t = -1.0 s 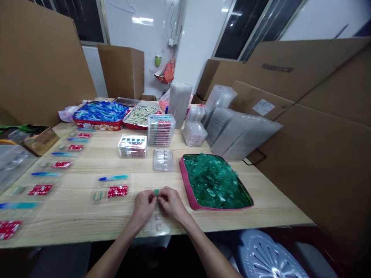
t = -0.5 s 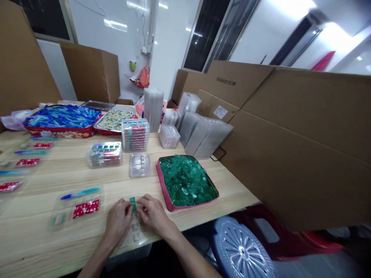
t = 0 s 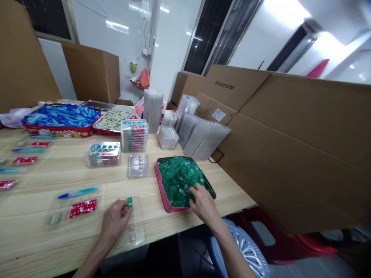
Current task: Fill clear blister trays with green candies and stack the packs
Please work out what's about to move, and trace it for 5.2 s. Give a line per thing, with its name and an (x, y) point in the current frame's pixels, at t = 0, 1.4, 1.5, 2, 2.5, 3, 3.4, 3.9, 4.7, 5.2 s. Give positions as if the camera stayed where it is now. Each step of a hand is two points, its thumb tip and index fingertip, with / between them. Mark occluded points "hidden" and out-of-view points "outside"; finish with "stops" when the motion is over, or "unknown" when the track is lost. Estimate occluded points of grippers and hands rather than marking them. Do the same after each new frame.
green candy: hidden (139, 207) (139, 205) (128, 208) (129, 219) (129, 223) (133, 211) (127, 216) stops
left hand: (130, 207)/(130, 209) (146, 208)/(143, 207) (143, 208)/(142, 206) (129, 208)/(133, 200) (127, 215)/(126, 216) (128, 226)/(126, 219) (118, 214)/(119, 212) (119, 218)/(123, 217) (125, 222)/(126, 219) (125, 217)/(125, 217)
right hand: (192, 197)/(188, 194) (171, 175)/(168, 177) (182, 164)/(182, 164) (157, 151)/(154, 153) (132, 219)/(128, 217) (135, 226)/(128, 228) (137, 213)/(133, 215) (132, 212)/(126, 216) (131, 209)/(129, 214) (178, 193)/(173, 190)

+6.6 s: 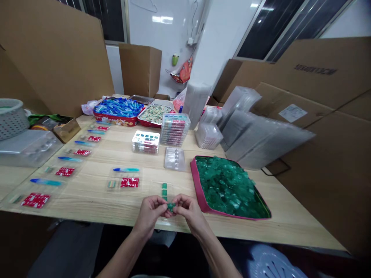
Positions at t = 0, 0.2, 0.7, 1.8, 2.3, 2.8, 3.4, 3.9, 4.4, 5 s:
green candy: (170, 207) (170, 207) (167, 208) (171, 209) (162, 208) (167, 205) stops
green candy: hidden hidden hidden (165, 224) (151, 211) (156, 210) (163, 214) stops
left hand: (171, 204)/(167, 205) (169, 203)/(165, 203) (167, 202)/(162, 204) (165, 221)/(171, 211) (153, 203)/(151, 206) (158, 214)/(157, 205) (162, 214)/(158, 216) (164, 214)/(167, 219) (164, 215)/(165, 219) (163, 210)/(160, 212)
right hand: (171, 209)/(173, 205) (171, 207)/(172, 203) (169, 211)/(164, 209) (173, 209)/(173, 206) (167, 207)/(163, 212) (165, 209)/(161, 209) (161, 214)/(166, 213) (170, 217)/(170, 222) (170, 216)/(164, 218) (169, 215)/(165, 216)

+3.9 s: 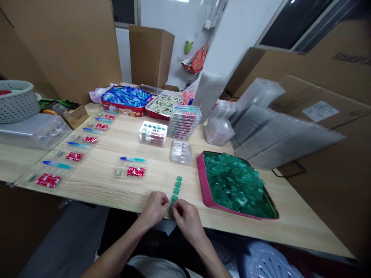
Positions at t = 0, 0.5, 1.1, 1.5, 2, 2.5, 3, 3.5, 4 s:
left hand: (169, 204)/(171, 209) (168, 205)/(170, 209) (169, 200)/(165, 202) (164, 204)/(168, 203) (162, 199)/(165, 202) (164, 187)/(168, 194) (174, 210)/(174, 211) (162, 201)/(166, 199) (172, 204)/(175, 210)
right hand: (175, 208)/(174, 212) (175, 207)/(169, 208) (174, 205)/(169, 206) (174, 207)/(169, 204) (173, 205)/(169, 212) (170, 201)/(167, 194) (173, 203)/(171, 210) (308, 112)/(302, 110) (192, 178)/(184, 176)

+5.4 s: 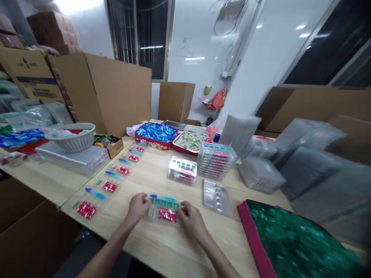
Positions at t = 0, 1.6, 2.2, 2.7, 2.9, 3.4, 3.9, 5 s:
clear blister tray: (163, 208) (184, 164) stops
clear blister tray: hidden hidden (213, 192) (215, 194) (214, 193) (215, 194) (215, 195) (206, 250)
blister pack with blue pen and red card: (163, 212) (184, 166) stops
blister pack with blue pen and red card: (87, 205) (104, 208) (149, 218) (150, 219) (150, 218) (151, 219) (150, 219) (149, 222)
blister pack with blue pen and red card: (110, 184) (119, 184) (160, 194) stops
left hand: (147, 200)/(148, 196) (114, 200)/(115, 187) (159, 211)/(157, 196) (159, 212)/(157, 196) (160, 212)/(157, 196) (159, 212)/(157, 197) (159, 212)/(157, 196) (184, 235)/(179, 209)
right hand: (180, 209)/(178, 204) (213, 222)/(214, 211) (219, 209)/(215, 207) (219, 210)/(214, 208) (219, 209)/(215, 209) (221, 209)/(215, 210) (220, 209)/(217, 211) (293, 254)/(287, 253)

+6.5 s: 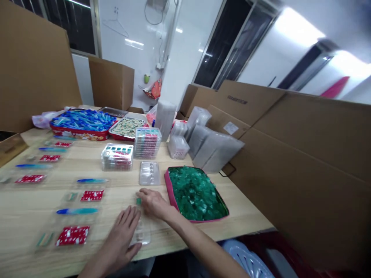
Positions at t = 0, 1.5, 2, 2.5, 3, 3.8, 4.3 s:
green candy: hidden (165, 194) (141, 206) (136, 206) stops
green candy: hidden hidden hidden hidden (167, 200) (141, 199) (140, 210)
left hand: (137, 242)/(141, 213) (159, 199)/(160, 195) (138, 233)/(142, 224) (142, 236)/(142, 223) (145, 221)/(147, 214) (143, 204)/(139, 200) (142, 212)/(138, 210)
right hand: (146, 201)/(141, 201) (167, 197)/(163, 194) (150, 206)/(142, 207) (166, 196)/(159, 196) (167, 205)/(165, 199) (140, 207)/(140, 201) (142, 214)/(143, 208)

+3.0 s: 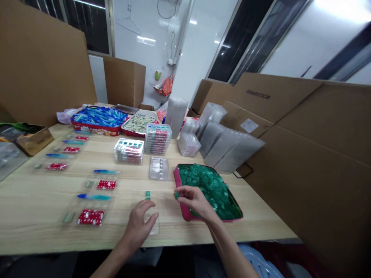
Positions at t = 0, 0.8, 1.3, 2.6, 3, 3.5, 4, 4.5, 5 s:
green candy: (176, 195) (151, 191) (151, 201) (148, 201) stops
green candy: hidden hidden hidden hidden (158, 207) (147, 214) stops
left hand: (155, 212)/(157, 206) (153, 196)/(149, 192) (152, 203)/(148, 201) (145, 202)/(147, 200) (138, 209)/(144, 207) (137, 212)/(143, 211) (137, 212)/(143, 211) (138, 211)/(142, 213) (147, 211)/(150, 214)
right hand: (177, 200)/(174, 193) (150, 199)/(150, 193) (152, 205)/(153, 201) (200, 204)/(193, 201) (165, 208)/(159, 208) (153, 215)/(145, 217) (155, 214)/(149, 214) (166, 202)/(161, 203) (191, 200)/(189, 198)

